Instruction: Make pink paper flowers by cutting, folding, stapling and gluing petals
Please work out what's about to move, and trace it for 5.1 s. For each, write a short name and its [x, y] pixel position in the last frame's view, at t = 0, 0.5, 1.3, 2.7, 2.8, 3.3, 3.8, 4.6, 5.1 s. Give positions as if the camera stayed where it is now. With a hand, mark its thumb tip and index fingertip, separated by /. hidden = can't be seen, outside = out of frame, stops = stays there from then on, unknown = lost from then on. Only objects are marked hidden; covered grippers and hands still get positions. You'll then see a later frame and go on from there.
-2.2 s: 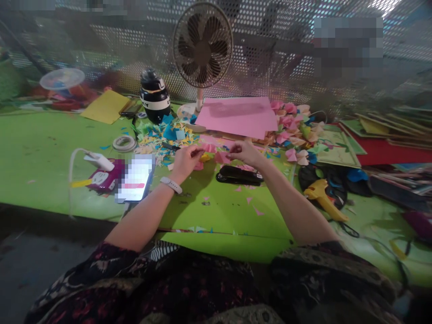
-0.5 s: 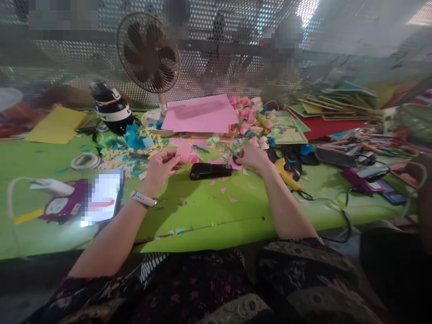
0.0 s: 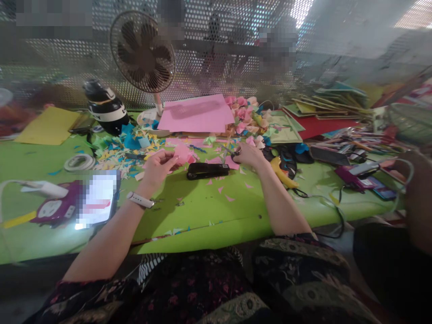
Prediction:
black-handled scissors: [233, 153] [242, 151] hidden hidden [239, 150] [222, 134] [197, 162] [192, 165] [193, 167]
small pink paper square: [181, 155] [181, 155] [182, 155] [180, 155] [178, 154] [169, 148] [165, 145] [168, 148] [168, 148]
left hand: [182, 157]/[178, 157] [182, 157]/[179, 158] [182, 157]/[178, 158] [181, 156]/[176, 156] [179, 155]/[174, 155] [176, 151]/[171, 155] [173, 147]/[172, 152] [176, 150]/[175, 154] [177, 151]/[176, 154]
right hand: [235, 159]/[237, 151] [245, 154]/[247, 146] [219, 144]/[211, 147] unknown

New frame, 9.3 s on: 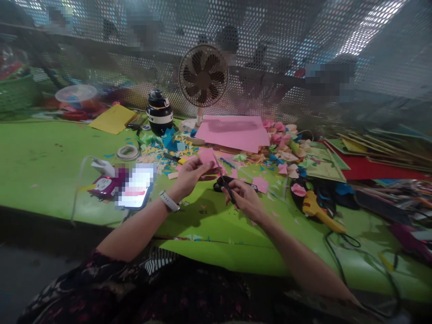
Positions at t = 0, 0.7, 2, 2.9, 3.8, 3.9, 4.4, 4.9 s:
black-handled scissors: [225, 182] [225, 181] [223, 181] [223, 184] [250, 162] [252, 163] [253, 167] [253, 169]
small pink paper square: [207, 158] [209, 158] [208, 165] [209, 168] [206, 166] [203, 169] [199, 168] [202, 171]
left hand: [215, 163]/[212, 165] [216, 166]/[214, 165] [215, 163]/[208, 169] [212, 168]/[214, 158] [206, 161]/[206, 157] [206, 162]/[206, 157] [207, 165]/[205, 157] [213, 178]/[217, 150]
right hand: [220, 189]/[226, 193] [221, 189]/[226, 192] [221, 189]/[226, 194] [218, 190]/[225, 195] [245, 167]/[248, 173] [247, 165]/[252, 170] [250, 171]/[254, 173] [232, 166]/[231, 174]

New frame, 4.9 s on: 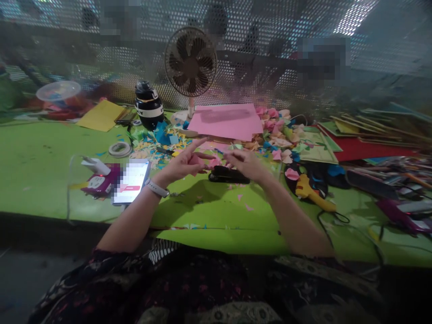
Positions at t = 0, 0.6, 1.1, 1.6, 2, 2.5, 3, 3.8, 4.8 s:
small pink paper square: [195, 162] [191, 165] [187, 182] stops
thin pink paper strip: [211, 157] [210, 167] [209, 157] [212, 161] [212, 161] [213, 160] [212, 162] [203, 149] [212, 153]
blue pen-like quilling tool: [220, 152] [220, 152] [220, 152] [220, 152] [220, 152] [220, 152] [220, 152] [219, 152] [233, 145]
left hand: [206, 168]/[209, 140] [205, 171]/[211, 154] [207, 156]/[209, 156] [212, 160]/[209, 163] [211, 160]/[209, 161] [211, 158]/[211, 160] [207, 157]/[204, 159] [202, 154]/[203, 149] [208, 161]/[211, 155]
right hand: [225, 155]/[225, 163] [215, 166]/[221, 171] [211, 164]/[213, 170] [214, 166]/[212, 170] [215, 165]/[213, 171] [216, 167]/[213, 170] [217, 166]/[213, 167] [224, 159]/[223, 157] [216, 144]/[220, 149]

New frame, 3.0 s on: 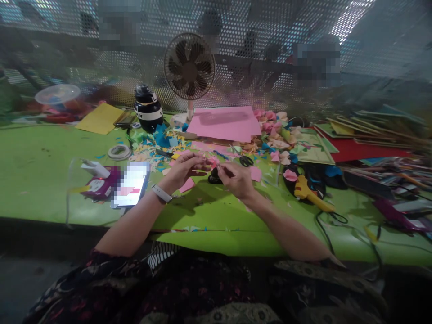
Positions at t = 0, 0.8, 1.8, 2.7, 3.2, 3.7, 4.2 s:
thin pink paper strip: [211, 164] [202, 151] [212, 155] [209, 157] [212, 161] stops
blue pen-like quilling tool: [221, 155] [219, 153] [232, 147] [216, 160] [215, 161] stops
left hand: [206, 159]/[204, 161] [202, 156]/[203, 151] [207, 163]/[211, 157] [206, 157]/[206, 158] [209, 161]/[209, 159] stops
right hand: [217, 168]/[212, 169] [223, 160]/[222, 159] [215, 146]/[220, 151] [211, 159]/[219, 171] [215, 160]/[222, 174] [213, 163]/[220, 178] [214, 159]/[221, 171]

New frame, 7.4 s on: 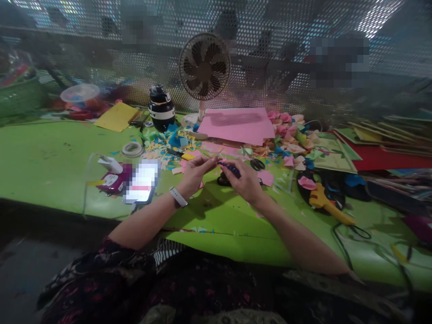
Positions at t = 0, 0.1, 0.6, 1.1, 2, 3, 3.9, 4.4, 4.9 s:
thin pink paper strip: [220, 161] [221, 156] [221, 163] [224, 156] [221, 162] [222, 162] [212, 153] [208, 148] [219, 166]
blue pen-like quilling tool: [231, 168] [229, 168] [229, 168] [228, 165] [230, 169] [227, 167] [228, 167] [236, 159] [234, 164]
left hand: [218, 158]/[214, 164] [219, 159]/[215, 164] [219, 159]/[217, 162] [221, 161]/[218, 161] [220, 160]/[216, 163] [221, 161]/[215, 162] [212, 153]/[209, 156] [208, 148]/[207, 153] [222, 164]/[213, 174]
right hand: [222, 170]/[220, 164] [223, 168]/[220, 166] [222, 169]/[220, 169] [226, 166]/[220, 166] [221, 170]/[220, 167] [224, 168]/[219, 169] [225, 167]/[223, 174] [237, 157]/[235, 167] [227, 168]/[227, 172]

